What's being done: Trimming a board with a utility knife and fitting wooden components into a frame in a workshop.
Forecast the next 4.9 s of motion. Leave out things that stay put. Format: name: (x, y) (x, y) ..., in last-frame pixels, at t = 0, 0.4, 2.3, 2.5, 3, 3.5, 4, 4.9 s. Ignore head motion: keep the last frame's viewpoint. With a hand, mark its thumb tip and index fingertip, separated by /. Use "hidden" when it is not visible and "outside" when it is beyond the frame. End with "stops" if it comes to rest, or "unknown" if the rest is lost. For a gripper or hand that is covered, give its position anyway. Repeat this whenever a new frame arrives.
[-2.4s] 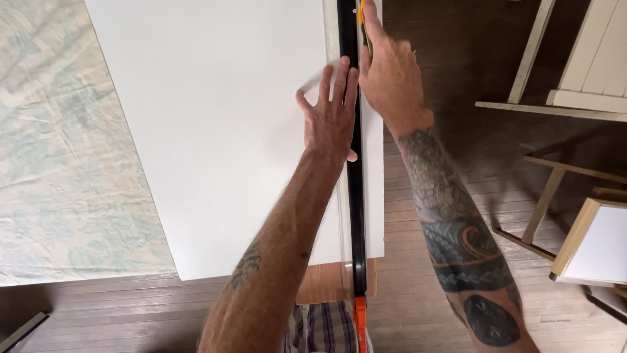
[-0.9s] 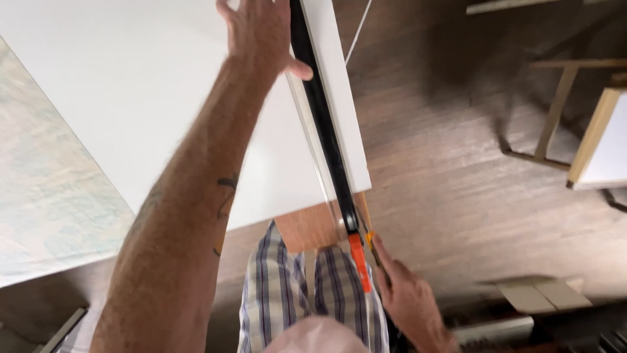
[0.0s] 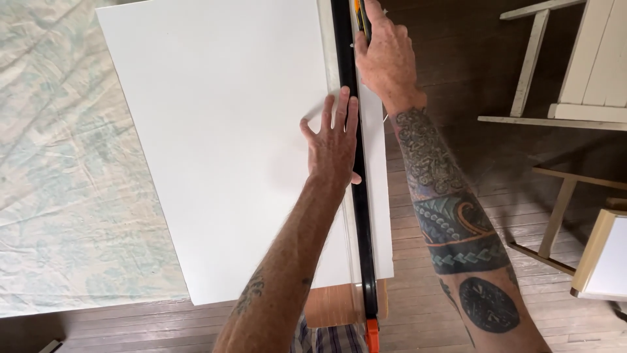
yellow and black utility knife: (363, 18) (356, 23) (386, 327) outside (381, 273) (247, 205) (140, 195) (135, 192)
right hand: (363, 35)/outside (357, 44)/(358, 3) outside/(392, 318) outside/(411, 331) (373, 298)/(379, 275) (249, 241)/(251, 213) (169, 207)/(169, 177) outside

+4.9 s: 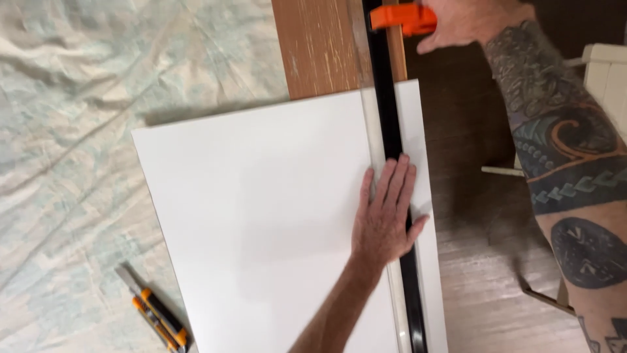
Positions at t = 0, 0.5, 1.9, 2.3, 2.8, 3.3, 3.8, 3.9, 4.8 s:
long black straightedge: (394, 157) (394, 157) (394, 157) (394, 157) (370, 194) (247, 217) outside outside outside
orange spring clamp: (404, 18) (470, 15) (90, 333) stops
large white board: (299, 245) (299, 245) (299, 245) (299, 245) (299, 245) (299, 245) (299, 245) (299, 245) (333, 260)
left hand: (431, 214)/(414, 167) (417, 207)/(412, 166) outside (417, 331)/(387, 305) (414, 343)/(373, 316) outside outside outside (278, 299)/(233, 284)
right hand: (416, 56)/(421, 18) (462, 33)/(487, 6) outside outside outside outside outside outside (450, 232)/(441, 229)

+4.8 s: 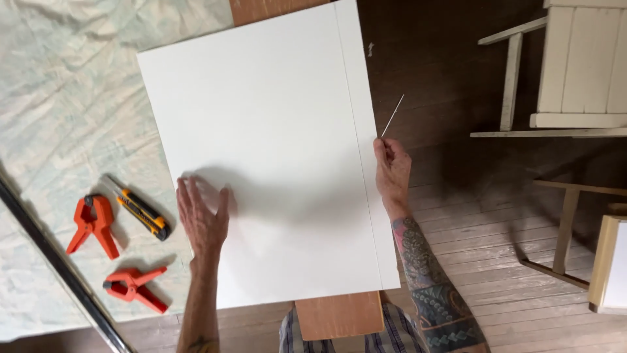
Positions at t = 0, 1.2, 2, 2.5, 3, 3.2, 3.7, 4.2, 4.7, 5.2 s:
yellow and black utility knife: (140, 210) (140, 210) (140, 210) (140, 210) (140, 210) (140, 210) (140, 210) (171, 198) (367, 66) (350, 37)
large white board: (274, 162) (272, 143) stops
left hand: (227, 189)/(192, 178) (332, 153)/(314, 107) (334, 145)/(310, 104) (335, 145)/(310, 104) (340, 144)/(317, 104) (344, 144)/(317, 102) (134, 258)/(98, 270) (200, 211)/(174, 205) (336, 148)/(331, 69) (336, 151)/(330, 70)
right hand: (376, 139)/(375, 143) (366, 66)/(356, 98) outside/(358, 18) (382, 126)/(381, 137) (389, 155)/(391, 185) (392, 164)/(390, 192) (413, 213)/(404, 218) (236, 219)/(241, 201) (357, 84)/(376, 51) (352, 59)/(355, 13)

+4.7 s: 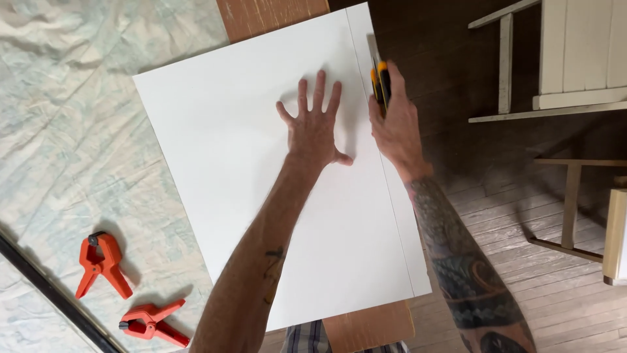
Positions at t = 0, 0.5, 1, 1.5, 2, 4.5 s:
yellow and black utility knife: (381, 82) (357, 52) (355, 54) (355, 54) (357, 59) (491, 321)
right hand: (371, 102)/(388, 66) (360, 73)/(362, 27) (358, 74)/(357, 28) (357, 75)/(357, 29) (361, 77)/(357, 34) (472, 325)/(477, 316)

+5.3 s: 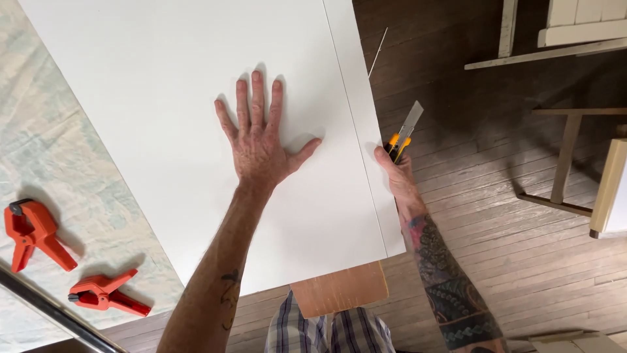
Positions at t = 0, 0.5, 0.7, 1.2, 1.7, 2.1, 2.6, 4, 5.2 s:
yellow and black utility knife: (399, 145) (415, 218) (408, 225) (437, 211) outside outside outside (329, 37) (371, 178)
left hand: (324, 135)/(278, 81) (323, 136)/(277, 82) (323, 136)/(275, 84) (321, 141)/(274, 87) (320, 139)/(275, 82) (320, 137)/(275, 80) (319, 136)/(274, 80) (321, 136)/(276, 80) (335, 127)/(290, 81)
right hand: (378, 150)/(381, 155) (388, 221)/(398, 216) (385, 231)/(383, 216) (416, 207)/(416, 200) outside outside outside (335, 62)/(322, 2) (374, 195)/(370, 157)

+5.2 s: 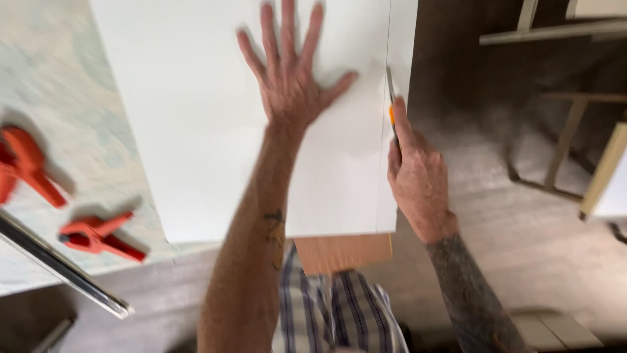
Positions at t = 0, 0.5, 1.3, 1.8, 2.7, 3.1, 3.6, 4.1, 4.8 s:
yellow and black utility knife: (394, 124) (398, 111) (409, 211) (442, 323) outside outside outside (388, 18) (407, 196)
left hand: (356, 68)/(315, 4) (370, 75)/(331, 10) (370, 71)/(329, 18) (373, 78)/(328, 16) (368, 69)/outside (369, 70)/outside (370, 66)/(324, 0) (369, 66)/(324, 1) (371, 70)/(325, 9)
right hand: (393, 144)/(397, 98) (399, 128)/(404, 82) (408, 228)/(415, 198) (448, 333)/(434, 289) outside outside outside (388, 43)/outside (407, 215)/(412, 183)

